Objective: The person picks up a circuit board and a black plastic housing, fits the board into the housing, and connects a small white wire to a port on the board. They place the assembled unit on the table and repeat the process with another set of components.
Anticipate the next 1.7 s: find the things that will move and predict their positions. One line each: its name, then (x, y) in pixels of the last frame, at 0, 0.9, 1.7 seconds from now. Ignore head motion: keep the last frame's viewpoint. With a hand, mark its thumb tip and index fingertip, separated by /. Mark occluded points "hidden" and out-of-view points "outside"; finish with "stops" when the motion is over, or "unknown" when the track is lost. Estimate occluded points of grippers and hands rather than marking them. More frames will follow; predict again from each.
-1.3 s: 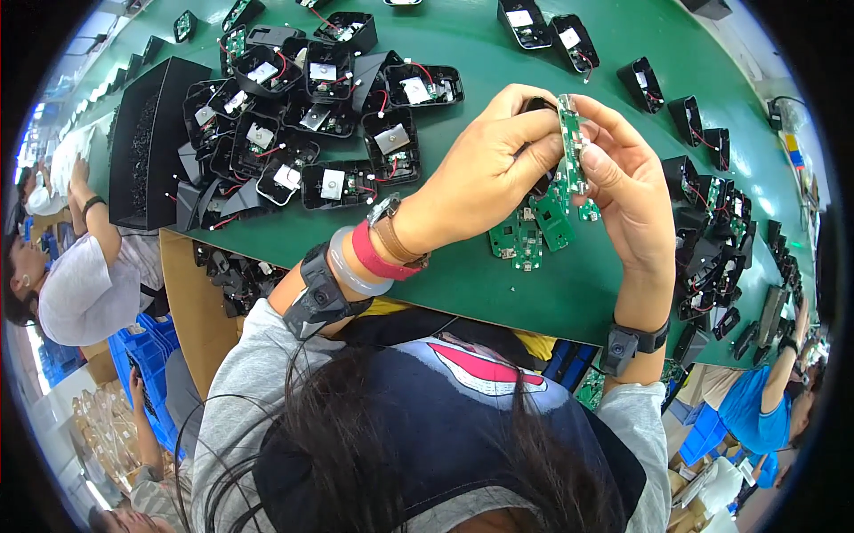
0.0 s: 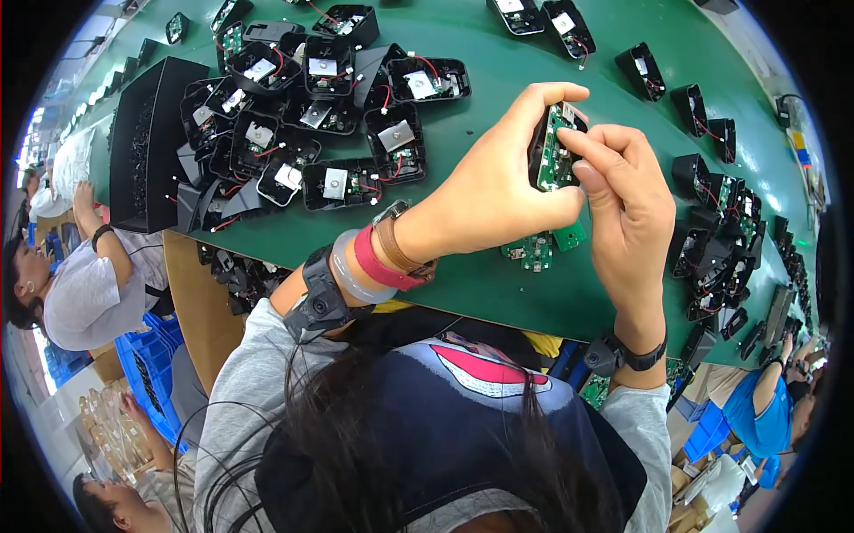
left hand: (571, 195)/(580, 104) (574, 201)/(588, 108) (577, 215)/(590, 118)
right hand: (580, 167)/(568, 137) (580, 170)/(589, 146) (584, 168)/(610, 113)

